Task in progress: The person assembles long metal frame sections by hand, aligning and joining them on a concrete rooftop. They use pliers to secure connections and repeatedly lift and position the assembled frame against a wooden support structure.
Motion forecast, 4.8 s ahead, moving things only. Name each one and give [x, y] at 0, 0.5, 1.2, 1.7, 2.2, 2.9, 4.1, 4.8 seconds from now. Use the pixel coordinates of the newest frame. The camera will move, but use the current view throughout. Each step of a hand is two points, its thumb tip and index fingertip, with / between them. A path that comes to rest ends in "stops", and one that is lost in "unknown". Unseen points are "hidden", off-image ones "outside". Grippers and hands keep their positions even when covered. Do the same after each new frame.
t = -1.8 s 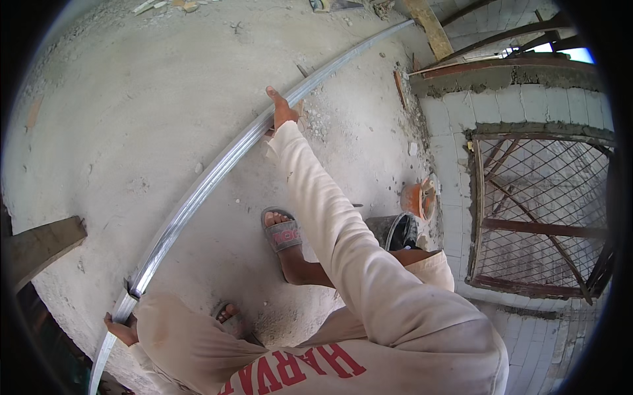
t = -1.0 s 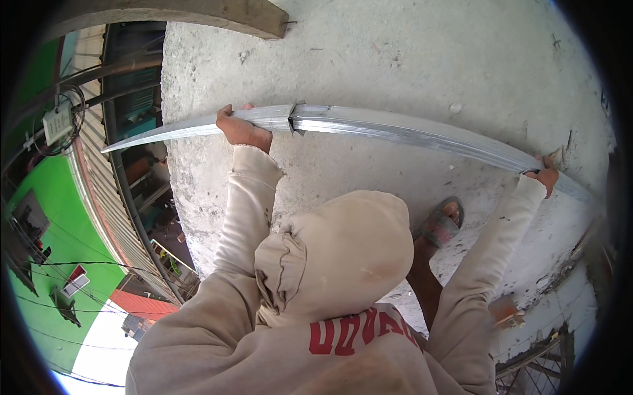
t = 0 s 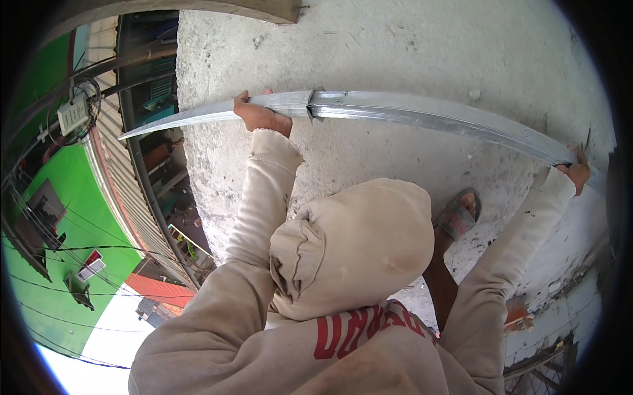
long silver metal channel: [500, 129] [505, 137] [501, 151] [500, 141] [488, 141] [499, 140] [498, 130] [530, 146]
silver metal tube with flared end tabs: [213, 113] [221, 106] [226, 106] [212, 113] [210, 114] [210, 113] [216, 105] [215, 111]
left hand: [243, 93]/[254, 97] [257, 90]/[267, 95] [265, 98]/[269, 105] [247, 97]/[258, 100] [249, 99]/[257, 105] [251, 96]/[261, 103] [262, 94]/[264, 108] [256, 89]/[264, 100]
right hand: [562, 165]/[570, 148] [571, 159]/[578, 159] [570, 166]/[567, 161] [577, 158]/[574, 155] [567, 159]/[563, 158] [574, 162]/[572, 158] [560, 144]/[555, 142] [560, 144]/[555, 146]

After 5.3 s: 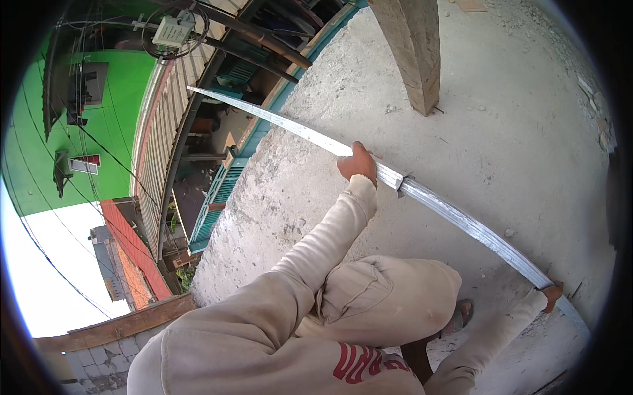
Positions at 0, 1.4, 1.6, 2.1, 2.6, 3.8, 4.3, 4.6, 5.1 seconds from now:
long silver metal channel: [509, 255] [528, 271] [526, 286] [538, 261] [533, 273] [487, 229] [444, 228] [453, 213] [490, 232]
silver metal tube with flared end tabs: [302, 130] [268, 137] [281, 126] [260, 146] stops
left hand: [359, 143]/[360, 149] [306, 147]/[303, 156] [311, 138]/[310, 152] [442, 233]/[472, 193] [358, 167]/[354, 158] [222, 140]/[215, 125] [381, 206]/[380, 180] [435, 222]/[436, 200] [304, 170]/[313, 175]
right hand: [561, 283]/[559, 279] [568, 291]/[565, 288] [565, 300]/[564, 294] [563, 279]/[555, 282] [550, 292]/[540, 283] [384, 229]/[382, 205] [567, 331]/[570, 328] [459, 250]/[475, 217] [531, 296]/[539, 287]

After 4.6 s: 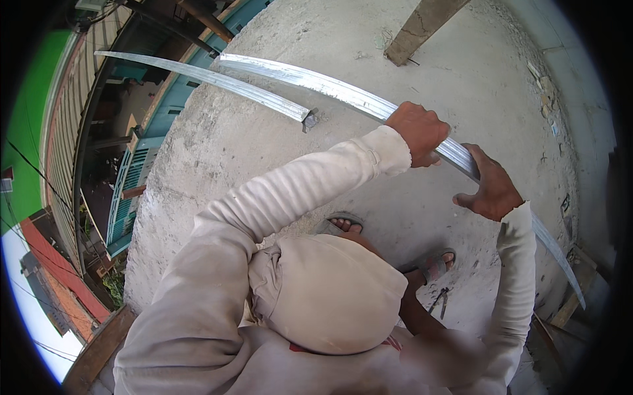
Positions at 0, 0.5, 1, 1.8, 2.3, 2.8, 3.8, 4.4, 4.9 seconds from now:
long silver metal channel: [450, 150] [467, 171] [469, 181] [483, 151] [494, 145] [492, 165] [494, 164] [497, 166] [507, 168]
silver metal tube with flared end tabs: [218, 80] [218, 80] [222, 69] [215, 41] [243, 26] [257, 40] [275, 36] [268, 37] [269, 38]
left hand: [431, 161]/[429, 139] [266, 112]/[267, 122] [250, 65]/[258, 72] [247, 34]/[262, 40] [272, 20]/[279, 32] [287, 34]/[289, 46] [304, 43]/[301, 50] [305, 38]/[302, 40] [304, 39]/[300, 42]
right hand: [464, 183]/[471, 153] [516, 220]/[522, 211] [507, 224]/[522, 223] [519, 200]/[533, 200] [522, 183]/[534, 175] [520, 199]/[530, 191] [516, 200]/[531, 198] [521, 204]/[538, 181] [508, 189]/[522, 144]

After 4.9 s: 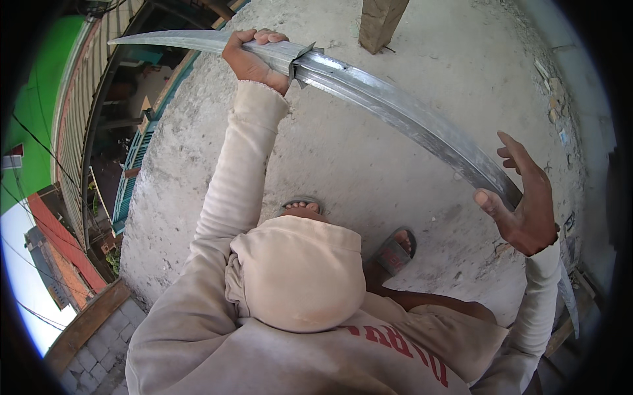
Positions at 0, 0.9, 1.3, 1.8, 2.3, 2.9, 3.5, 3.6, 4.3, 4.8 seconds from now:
long silver metal channel: [475, 166] [455, 141] [453, 139] [460, 150] [459, 155] [443, 179] [471, 177] [470, 177] [479, 166] [481, 169]
silver metal tube with flared end tabs: [203, 40] [194, 47] [199, 48] [198, 49] [199, 52] [200, 56] [212, 52] stops
left hand: [249, 34]/[250, 37] [245, 36]/[249, 40] [245, 37]/[249, 42] [254, 37]/[254, 41] [254, 40]/[255, 44] [257, 49]/[256, 53] [263, 45]/[263, 49] [265, 47]/[264, 50] [260, 38]/[262, 42] [258, 40]/[259, 44]
right hand: [471, 193]/[501, 138] [323, 84]/[338, 85] [326, 80]/[332, 76] [320, 81]/[336, 84] [313, 82]/[345, 93] [351, 110]/[393, 81] [513, 220]/[516, 208] [512, 219]/[514, 205] [518, 217]/[525, 195] [515, 219]/[526, 194]

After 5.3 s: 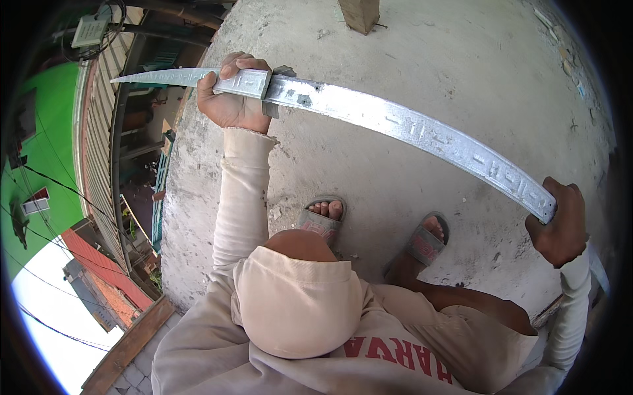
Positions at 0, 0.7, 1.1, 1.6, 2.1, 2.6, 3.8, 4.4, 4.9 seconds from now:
long silver metal channel: [490, 166] [486, 192] [479, 182] [482, 176] [513, 160] [512, 171] [499, 154] [491, 153] [491, 150]
silver metal tube with flared end tabs: [183, 77] [187, 73] [195, 79] [200, 81] [226, 87] [230, 91] stops
pliers with orange-black handles: hidden [465, 270] hidden hidden hidden hidden [482, 266] [401, 68] [391, 72]
left hand: [209, 77]/[221, 74] [221, 62]/[234, 74] [237, 69]/[243, 83] [250, 71]/[251, 79] [290, 87]/[297, 102] [325, 117]/[299, 134] [456, 130]/[455, 144] [460, 123]/[455, 127] [462, 126]/[455, 129]
right hand: [540, 219]/[549, 202] [539, 218]/[551, 210] [532, 216]/[538, 189] [529, 206]/[534, 190] [547, 191]/[552, 180] [520, 186]/[527, 171] [472, 284]/[477, 278] [443, 103]/[438, 81] [442, 95]/[430, 65]

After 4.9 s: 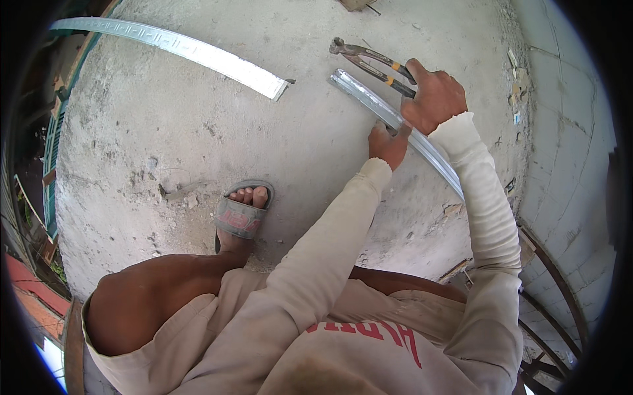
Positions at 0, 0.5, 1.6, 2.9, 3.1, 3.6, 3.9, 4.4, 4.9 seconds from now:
long silver metal channel: [430, 155] [429, 154] [437, 161] [422, 161] [426, 158] [426, 158] [418, 152] [433, 163] [428, 153]
pliers with orange-black handles: [374, 65] [363, 73] [435, 93] [358, 90] [388, 82] [391, 88] [365, 74] [406, 82] [411, 95]
left hand: [409, 127]/[397, 126] [408, 125]/[397, 121] [410, 115]/[376, 122] [397, 126]/[390, 131] [401, 126]/[379, 127] [397, 125]/[394, 122] [397, 123]/[394, 123] [400, 125]/[394, 129] [342, 153]/[341, 160]
right hand: [415, 105]/[411, 70] [410, 110]/[407, 76] [456, 137]/[463, 131] [402, 122]/[402, 96] [418, 122]/[423, 102] [417, 117]/[424, 101] [404, 103]/[404, 79] [425, 113]/[429, 98] [426, 175]/[436, 161]

